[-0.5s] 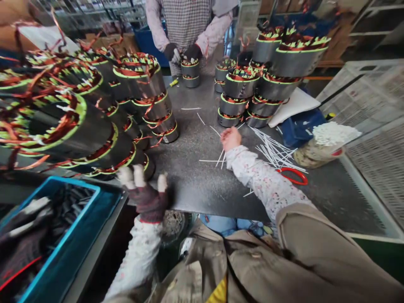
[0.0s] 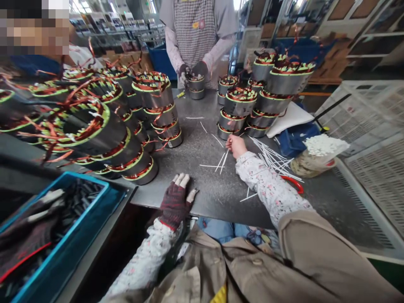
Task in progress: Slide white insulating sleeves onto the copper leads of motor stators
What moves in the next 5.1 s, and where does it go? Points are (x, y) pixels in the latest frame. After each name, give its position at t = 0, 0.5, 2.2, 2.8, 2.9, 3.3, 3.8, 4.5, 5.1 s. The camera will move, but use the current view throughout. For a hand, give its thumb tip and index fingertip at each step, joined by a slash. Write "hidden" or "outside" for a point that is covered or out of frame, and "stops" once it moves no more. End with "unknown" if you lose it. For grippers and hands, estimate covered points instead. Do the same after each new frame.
motor stator with copper leads: (240, 101) (219, 117) (240, 178) (246, 190) (246, 190) (243, 187) (246, 187) (249, 187) (252, 189)
motor stator with copper leads: (227, 132) hidden (253, 156) stops
red-handled scissors: (290, 183) (290, 183) (305, 194) (299, 201) stops
white insulating sleeve: hidden hidden hidden hidden (348, 173) (257, 191) (271, 208) (273, 214) (264, 201)
left hand: (192, 190)/(188, 177) (246, 135)/(242, 108) (256, 201)/(248, 185) (249, 224)/(242, 211) (255, 231)/(254, 218) (252, 202)/(245, 194) (256, 204)/(252, 180) (259, 204)/(253, 177) (263, 199)/(259, 192)
right hand: (225, 133)/(229, 139) (234, 140)/(227, 145) (281, 188)/(278, 187) unknown

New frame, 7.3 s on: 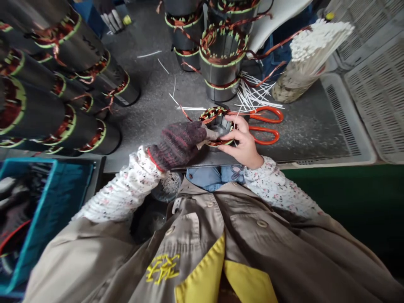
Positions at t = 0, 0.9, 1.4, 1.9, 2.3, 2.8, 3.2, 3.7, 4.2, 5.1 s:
white insulating sleeve: (230, 97) (240, 89) (240, 89) (240, 89) (240, 89) (240, 89) (240, 89) (240, 89) (240, 89) hidden
white insulating sleeve: hidden (327, 67) (247, 149) (230, 137) (224, 140) (223, 144) (221, 104) (229, 103) (224, 103) (212, 78)
left hand: (206, 143)/(211, 137) (225, 144)/(218, 138) (230, 142)/(224, 116) (225, 135)/(227, 131) (225, 139)/(231, 134) unknown
right hand: (215, 144)/(220, 142) (317, 75)/(313, 71) (256, 160)/(254, 167) (234, 138)/(231, 146) (226, 139)/(234, 148) (253, 141)/(257, 156) (231, 108)/(232, 116) (231, 143)/(221, 138) (227, 141)/(221, 141) (332, 67)/(324, 67)

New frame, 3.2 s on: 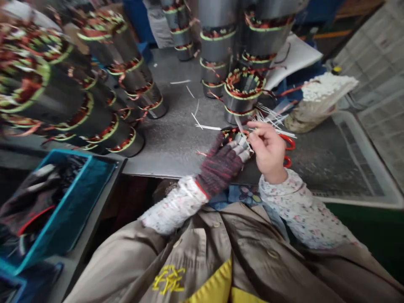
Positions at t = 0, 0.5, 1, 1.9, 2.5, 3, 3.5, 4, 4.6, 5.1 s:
motor stator with copper leads: (234, 143) (235, 146) (235, 145) (225, 143) stops
red-handled scissors: (288, 149) (288, 149) (288, 149) (288, 149) (288, 149) (288, 149) (288, 149) (288, 149) (288, 149) (267, 150)
white insulating sleeve: (241, 129) (247, 128) (243, 128) (236, 108) stops
white insulating sleeve: hidden hidden hidden (346, 107) (246, 164) (247, 164) (240, 155) (235, 156) (246, 159) hidden
left hand: (241, 162)/(247, 154) (224, 157)/(231, 153) (223, 155)/(225, 152) (240, 159)/(235, 156) (234, 158)/(235, 141) (234, 157)/(233, 137) (234, 155)/(238, 149) (233, 156)/(237, 151) (232, 149)/(238, 134) (235, 157)/(234, 141)
right hand: (249, 133)/(249, 140) (244, 163)/(235, 158) (241, 161)/(235, 160) (341, 112)/(333, 110) (255, 172)/(252, 181) (259, 172)/(256, 183) (244, 154)/(239, 160) (235, 155)/(241, 164) (262, 157)/(268, 173) (261, 150)/(260, 146)

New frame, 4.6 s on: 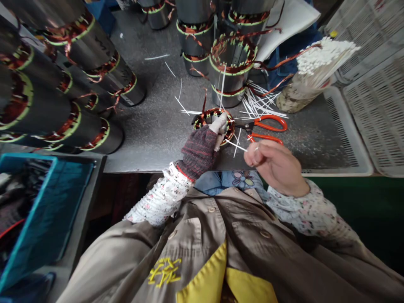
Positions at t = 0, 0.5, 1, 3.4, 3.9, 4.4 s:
motor stator with copper leads: (215, 127) (215, 126) (210, 130) (143, 106) stops
motor stator with copper leads: (232, 62) (232, 62) (232, 62) (219, 100) (213, 132) (209, 134)
red-handled scissors: (262, 128) (258, 132) (254, 128) stops
left hand: (221, 136)/(227, 118) (226, 143)/(223, 126) (219, 148)/(219, 132) (217, 115)/(212, 106) (207, 135)/(213, 117) (206, 123)/(209, 121)
right hand: (255, 142)/(261, 160) (252, 134)/(251, 129) (245, 130)/(241, 114) unknown

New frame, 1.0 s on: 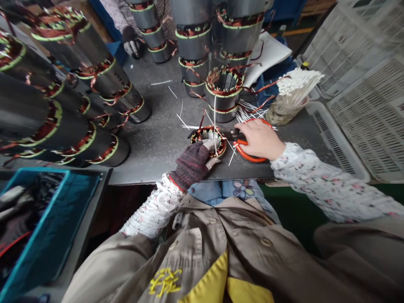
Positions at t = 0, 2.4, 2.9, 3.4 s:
motor stator with copper leads: (208, 144) (150, 124) stops
motor stator with copper leads: (224, 88) (215, 119) (211, 145) (208, 147)
left hand: (217, 160)/(216, 145) (214, 131)/(210, 124) (206, 148)/(211, 133) (205, 138)/(208, 136)

